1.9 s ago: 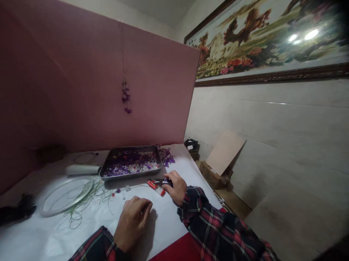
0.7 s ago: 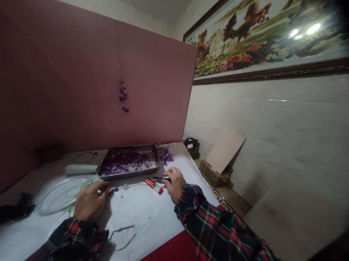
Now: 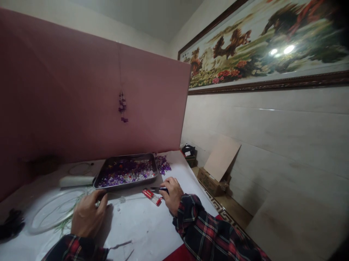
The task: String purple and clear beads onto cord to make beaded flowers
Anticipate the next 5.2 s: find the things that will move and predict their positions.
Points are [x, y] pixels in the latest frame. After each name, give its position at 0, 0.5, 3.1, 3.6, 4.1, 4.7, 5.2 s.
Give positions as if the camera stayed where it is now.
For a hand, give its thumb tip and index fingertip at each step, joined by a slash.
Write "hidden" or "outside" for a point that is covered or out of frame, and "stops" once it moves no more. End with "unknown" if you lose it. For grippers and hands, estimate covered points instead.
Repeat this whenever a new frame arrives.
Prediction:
short green cord: [120, 245] [120, 245] [119, 220] [127, 213] [131, 216] [133, 222] [125, 215]
right hand: [162, 191]/[159, 188] [162, 190]/[159, 189] [118, 213]/[115, 223] [125, 206]/[126, 211] [132, 200]/[131, 205] [134, 198]/[135, 202] [124, 211]/[127, 217]

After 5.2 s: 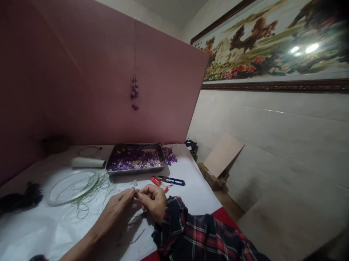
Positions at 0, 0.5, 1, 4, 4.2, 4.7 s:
short green cord: [135, 197] [132, 198] [136, 195] [137, 200] [140, 204] [136, 204]
left hand: [138, 189]/[141, 201] [130, 186]/[129, 191] [127, 186]/[125, 188] [142, 204]/[139, 208] [137, 199]/[134, 195] [137, 198]/[138, 197]
right hand: [137, 194]/[139, 199] [137, 198]/[138, 203] [141, 192]/[141, 196] [138, 195]/[137, 200] [142, 191]/[139, 196] [135, 198]/[137, 206]

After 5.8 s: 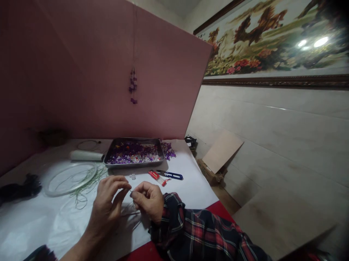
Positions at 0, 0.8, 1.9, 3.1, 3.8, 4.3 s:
short green cord: [131, 193] [134, 193] [131, 205] [142, 188] stops
left hand: [126, 188]/[129, 190] [133, 188]/[131, 193] [128, 176]/[131, 175] [137, 182]/[138, 176] [137, 184]/[140, 177] [134, 185]/[140, 176]
right hand: [129, 194]/[132, 196] [135, 192]/[136, 198] [141, 187]/[140, 192] [146, 185]/[145, 193] stops

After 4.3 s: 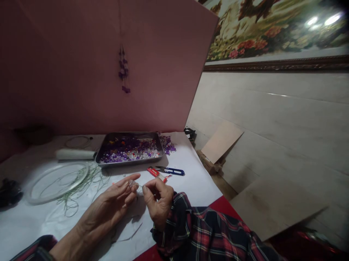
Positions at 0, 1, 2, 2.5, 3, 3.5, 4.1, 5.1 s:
left hand: [131, 187]/[137, 176] [133, 188]/[135, 178] [131, 187]/[135, 179] [131, 188]/[135, 179] [130, 185]/[133, 179] [134, 184]/[137, 179] [135, 184]/[139, 178] [138, 187]/[138, 180]

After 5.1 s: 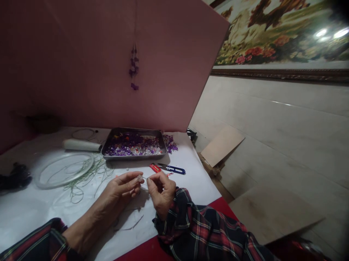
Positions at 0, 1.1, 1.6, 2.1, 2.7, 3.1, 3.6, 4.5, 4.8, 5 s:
right hand: [149, 179]/[148, 186] [149, 179]/[147, 184] [150, 177]/[148, 183] [149, 178]/[146, 184] [150, 177]/[147, 183] [150, 177]/[147, 182] [150, 177]/[148, 183] [150, 179]/[145, 180] stops

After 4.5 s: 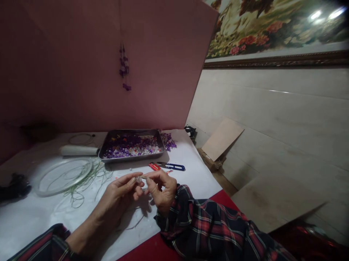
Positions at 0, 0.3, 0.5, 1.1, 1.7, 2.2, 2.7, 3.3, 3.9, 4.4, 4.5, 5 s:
left hand: [140, 180]/[143, 175] [141, 180]/[143, 173] [142, 182]/[141, 173] [142, 183]/[139, 175] [141, 183]/[139, 176] [141, 182]/[139, 176] [140, 181]/[135, 176] [140, 181]/[135, 176] [139, 181]/[136, 175] [136, 181]/[136, 171] [135, 181]/[136, 171] [136, 181]/[139, 171]

